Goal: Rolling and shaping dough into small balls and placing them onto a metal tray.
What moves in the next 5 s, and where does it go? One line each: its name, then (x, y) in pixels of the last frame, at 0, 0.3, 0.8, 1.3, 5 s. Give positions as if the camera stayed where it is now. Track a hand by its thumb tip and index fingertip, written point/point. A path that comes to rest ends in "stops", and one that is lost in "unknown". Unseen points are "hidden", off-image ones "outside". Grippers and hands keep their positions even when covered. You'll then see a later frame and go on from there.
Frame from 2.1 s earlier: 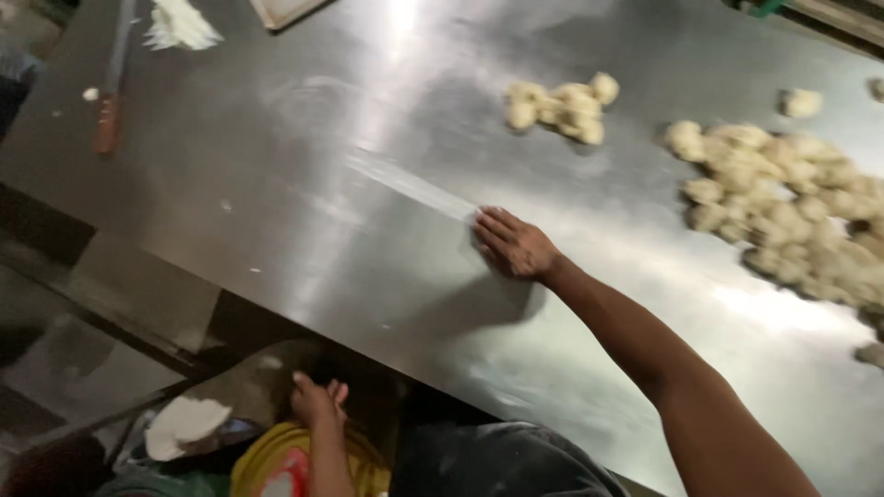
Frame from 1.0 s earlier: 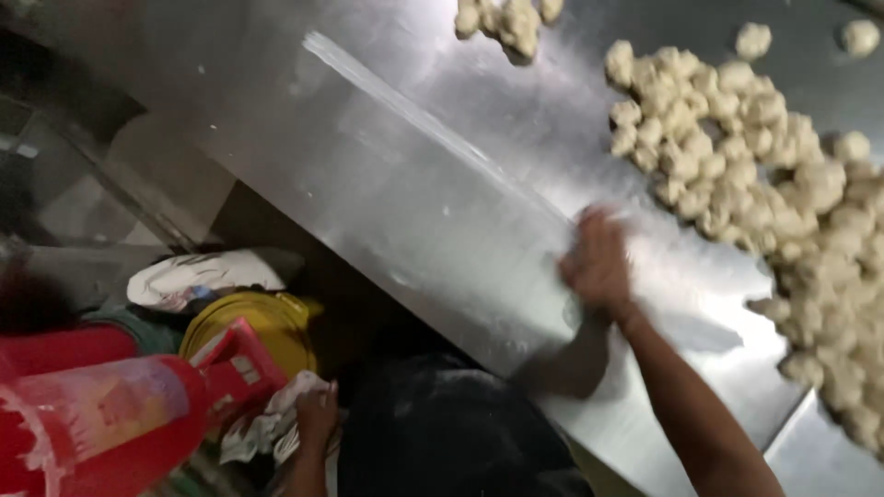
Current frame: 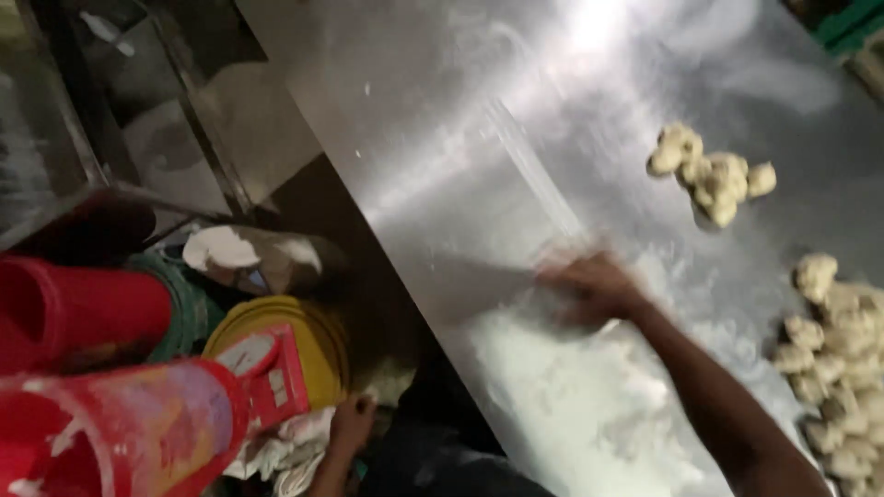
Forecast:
left hand: (376, 387)/(372, 391) (374, 212)/(380, 226) (393, 173)/(389, 190) (416, 165)/(404, 179) unknown
right hand: (556, 305)/(543, 267) (492, 261)/(494, 212) (441, 191)/(456, 146) (680, 428)/(739, 434) (725, 380)/(739, 417)

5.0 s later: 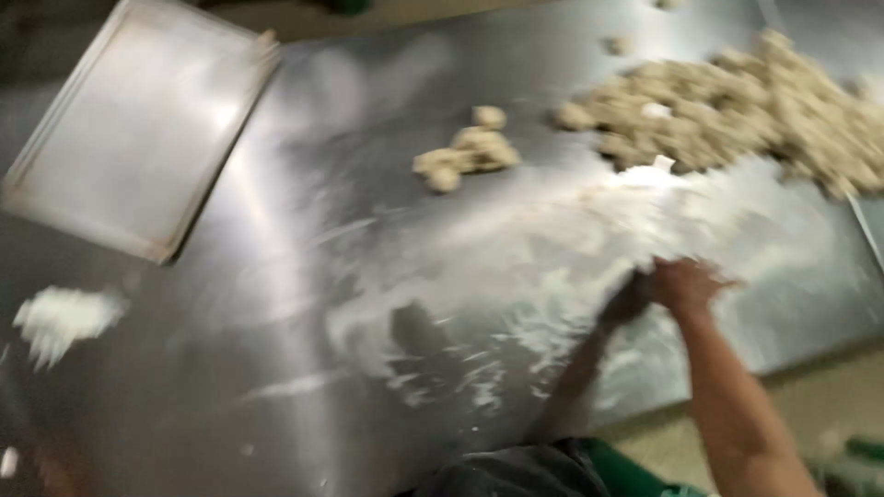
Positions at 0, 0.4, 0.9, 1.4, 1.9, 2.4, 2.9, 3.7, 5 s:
right hand: (649, 261)/(678, 265) (617, 399)/(620, 347) (576, 304)/(623, 266) (423, 443)/(421, 387) (389, 412)/(424, 372) (394, 376)/(455, 366) (555, 360)/(608, 403) outside (670, 337)/(685, 348)

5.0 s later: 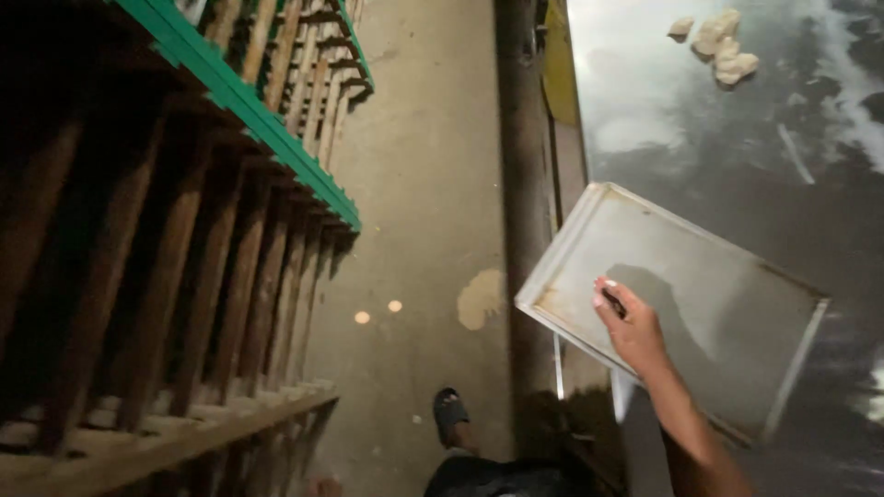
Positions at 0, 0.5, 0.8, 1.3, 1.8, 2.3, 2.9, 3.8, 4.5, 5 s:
smooth round dough ball: hidden hidden hidden hidden hidden hidden hidden hidden (639, 96) (583, 157)
right hand: (598, 302)/(600, 285) (555, 311)/(567, 290) (461, 236)/(459, 211) (444, 64)/(459, 49) (481, 15)/(494, 14) (483, 309)/(487, 300) (499, 226)/(498, 230) (585, 77)/(608, 82) (639, 95)/(636, 105) (591, 156)/(591, 161)

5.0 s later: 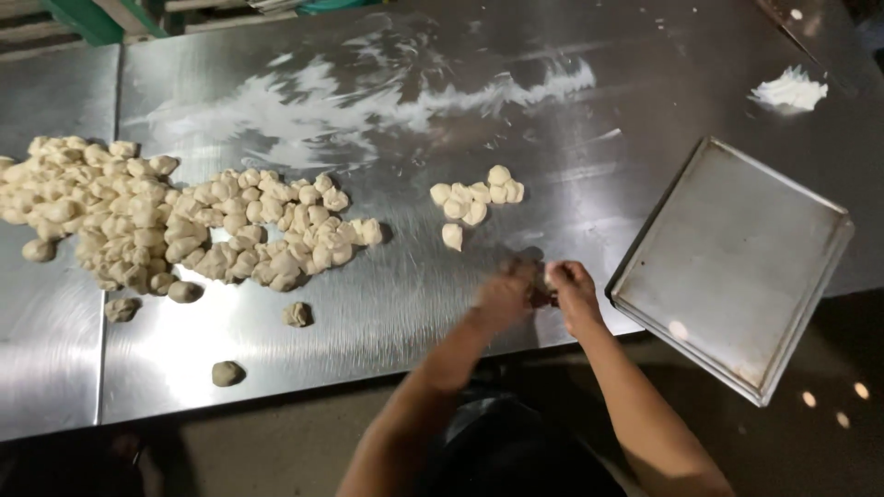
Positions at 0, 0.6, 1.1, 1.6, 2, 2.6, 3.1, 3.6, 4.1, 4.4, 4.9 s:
left hand: (527, 294)/(527, 273) (397, 369)/(393, 348) (474, 314)/(471, 305) (400, 360)/(392, 344) (461, 319)/(457, 305) (409, 348)/(400, 328) (441, 330)/(442, 314) (410, 318)/(399, 297) (435, 342)/(434, 328) (401, 348)/(395, 324) (448, 340)/(452, 323)
right hand: (554, 268)/(553, 267) (558, 333)/(566, 329) (498, 304)/(502, 293) (536, 336)/(539, 326) (484, 310)/(479, 299) (536, 302)/(536, 291) (504, 307)/(498, 298) (528, 284)/(528, 275) (497, 322)/(495, 313) (551, 316)/(550, 306) (520, 307)/(520, 294)

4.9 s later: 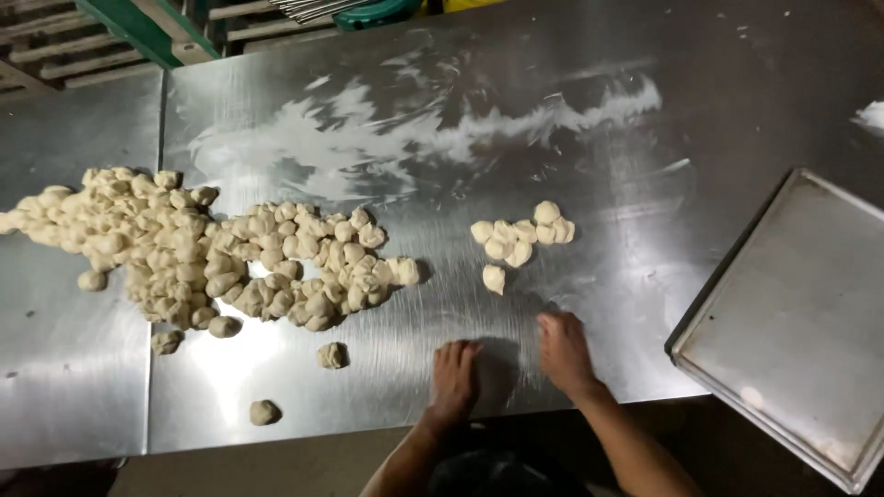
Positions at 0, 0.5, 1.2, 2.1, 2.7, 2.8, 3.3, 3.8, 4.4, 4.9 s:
smooth oval dough ball: hidden (412, 362) hidden hidden hidden hidden (471, 339) (776, 324) outside (874, 244)
smooth round dough ball: hidden hidden hidden hidden hidden hidden (544, 329) (772, 393) (853, 412) outside
left hand: (467, 360)/(470, 343) (390, 327)/(390, 319) (413, 350)/(410, 332) (444, 332)/(444, 311) (454, 314)/(457, 289) (477, 309)/(482, 280) (474, 345)/(484, 333) (769, 337)/(782, 306) outside (705, 313)/(699, 287)
right hand: (543, 330)/(543, 316) (555, 334)/(558, 325) (550, 322)/(550, 307) (561, 309)/(563, 297) (578, 299)/(577, 278) (564, 285)/(568, 262) (539, 338)/(541, 318) (755, 400)/(775, 386) (840, 421)/(858, 407) (880, 316)/outside

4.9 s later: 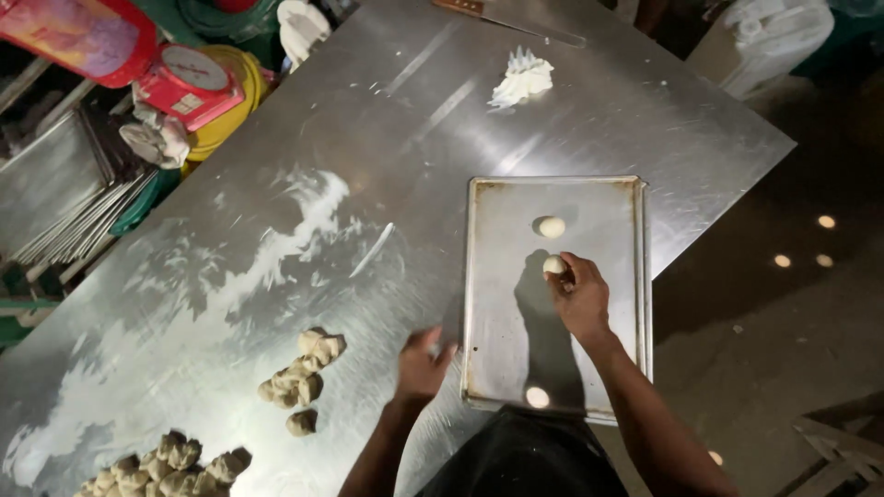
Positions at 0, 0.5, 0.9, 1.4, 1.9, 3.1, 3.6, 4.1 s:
metal baking tray: (557, 297) (557, 297) (534, 290) (432, 310) stops
smooth round dough ball: (554, 265) (507, 256) stops
small dough piece: (301, 422) (301, 422) (301, 422) (278, 449) outside hidden hidden hidden
left hand: (454, 347)/(441, 327) (457, 379)/(451, 381) (436, 379)/(436, 375) (280, 452)/(251, 464) outside (299, 478)/(290, 466) outside/(277, 492) (324, 461)/(310, 438)
right hand: (547, 274)/(563, 253) (578, 287)/(601, 269) (595, 328)/(600, 339) (491, 351)/(497, 325) outside (302, 454)/(291, 447) (370, 406)/(374, 398) (339, 424)/(327, 415)

